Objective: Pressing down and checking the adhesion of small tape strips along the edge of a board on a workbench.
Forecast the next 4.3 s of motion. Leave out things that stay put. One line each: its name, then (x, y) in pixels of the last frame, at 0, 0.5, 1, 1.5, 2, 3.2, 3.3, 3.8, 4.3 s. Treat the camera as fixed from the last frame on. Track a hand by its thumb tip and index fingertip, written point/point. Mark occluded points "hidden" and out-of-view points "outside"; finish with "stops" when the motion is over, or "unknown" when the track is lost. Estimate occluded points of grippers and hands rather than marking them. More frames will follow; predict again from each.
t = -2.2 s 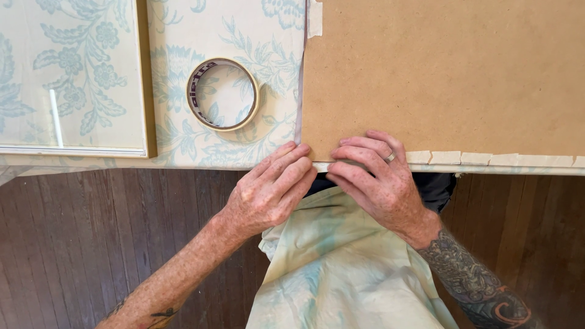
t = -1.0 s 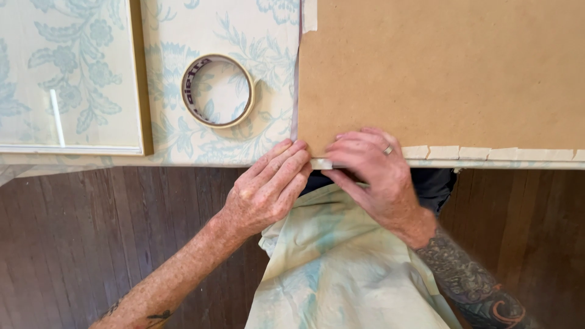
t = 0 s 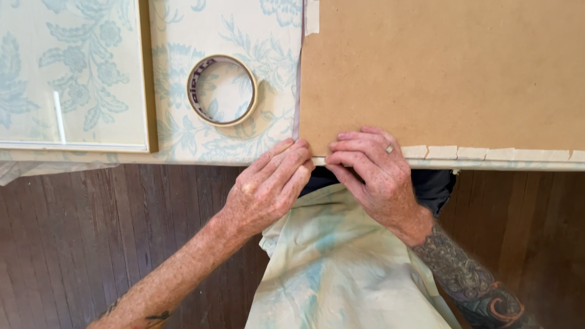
left hand: (308, 160)/(307, 164) (306, 158)/(304, 163) (300, 152)/(303, 167) (296, 151)/(303, 163) (296, 152)/(301, 163) (287, 144)/(302, 140) (313, 161)/(319, 158) (325, 184)/(304, 146) (324, 182)/(314, 156)
right hand: (328, 162)/(333, 159) (327, 155)/(332, 154) (332, 153)/(332, 150) (325, 156)/(335, 156) (326, 159)/(338, 156) (324, 160)/(337, 146) (323, 157)/(338, 147) (334, 137)/(332, 134) (339, 135)/(340, 135)

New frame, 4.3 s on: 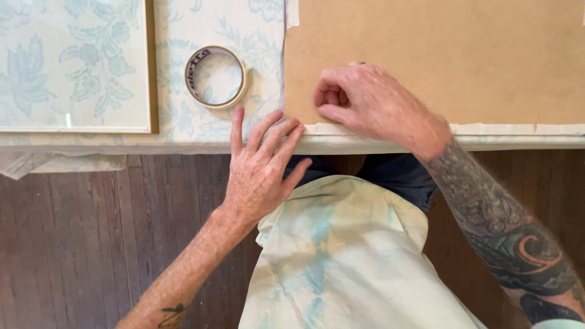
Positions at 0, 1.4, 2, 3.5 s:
tan board with brown covering and taped edges: (439, 53) (439, 53) (439, 53) (414, 62)
left hand: (311, 155)/(300, 128) (334, 143)/(338, 115) (343, 140)/(340, 113) (314, 142)/(323, 125)
right hand: (323, 110)/(324, 110) (340, 149)/(334, 140) (358, 138)/(353, 132) outside

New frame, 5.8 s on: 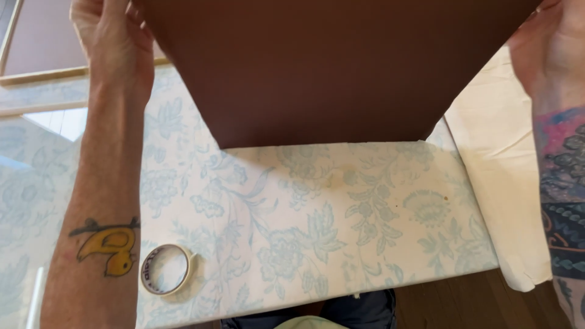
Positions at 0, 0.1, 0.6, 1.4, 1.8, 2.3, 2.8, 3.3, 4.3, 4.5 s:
tan board with brown covering and taped edges: (331, 59) (332, 59) (327, 72) (297, 154) (299, 164) (304, 161) (564, 183) (469, 87) (312, 96) (413, 43)
left hand: outside (153, 6)/outside (191, 75)/(197, 61) (171, 160)/(172, 147) (172, 165)/(177, 152) (160, 164)/(159, 148) (336, 194)/(343, 168) (213, 199)/(282, 173) outside unknown

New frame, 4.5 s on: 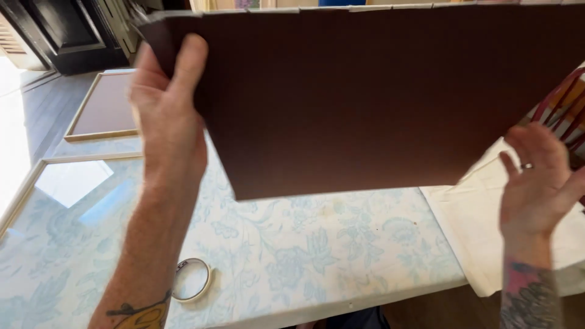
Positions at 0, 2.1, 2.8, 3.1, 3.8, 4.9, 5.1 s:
tan board with brown covering and taped edges: (356, 101) (346, 179) (330, 147) (345, 190) (336, 234) (329, 239) (329, 239)
left hand: (194, 41)/(192, 29) (191, 117)/(203, 111) (175, 122)/(184, 115) (187, 206)/(200, 200) (237, 315)/(249, 298) (285, 295)/(285, 284) (282, 295)/(283, 285)
right hand: (581, 159)/(524, 133) (505, 138)/(507, 131) (495, 138)/(499, 134) (484, 177)/(484, 177) (448, 259)/(454, 252) (360, 281)/(355, 276) (328, 290)/(324, 284)

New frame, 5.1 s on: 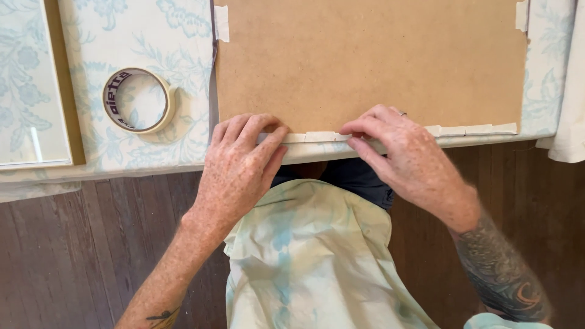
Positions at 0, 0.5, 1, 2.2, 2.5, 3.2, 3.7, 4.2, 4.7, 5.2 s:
left hand: (281, 142)/(284, 129) (291, 139)/(292, 127) (305, 144)/(300, 128) (305, 147)/(299, 129) (302, 144)/(301, 126) (306, 143)/(309, 143) (279, 140)/(278, 129) (275, 137)/(273, 131) (272, 142)/(271, 128) (267, 136)/(268, 129)
right hand: (352, 143)/(346, 132) (391, 119)/(377, 113) (336, 136)/(332, 129) (328, 138)/(330, 130) (328, 138)/(332, 138) (330, 147)/(332, 145) (305, 136)/(303, 133) (303, 138)/(303, 138) (295, 139)/(301, 126) (300, 142)/(302, 139)

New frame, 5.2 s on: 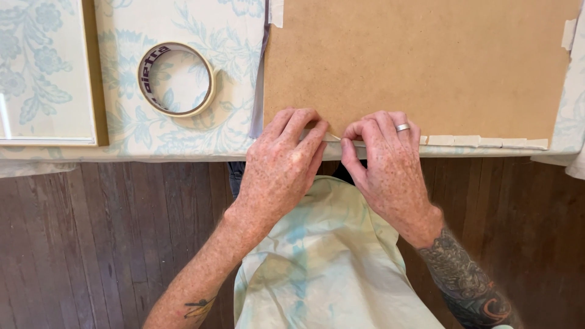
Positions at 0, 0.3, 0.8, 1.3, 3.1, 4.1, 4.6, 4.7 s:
left hand: (319, 135)/(322, 128) (312, 140)/(318, 127) (297, 137)/(303, 123) (304, 150)/(306, 118) (275, 160)/(248, 117) (266, 183)/(262, 153) (261, 174)/(249, 177) (260, 170)/(247, 176)
right hand: (346, 143)/(349, 141) (343, 149)/(349, 137) (332, 145)/(334, 144) (328, 145)/(331, 141) unknown

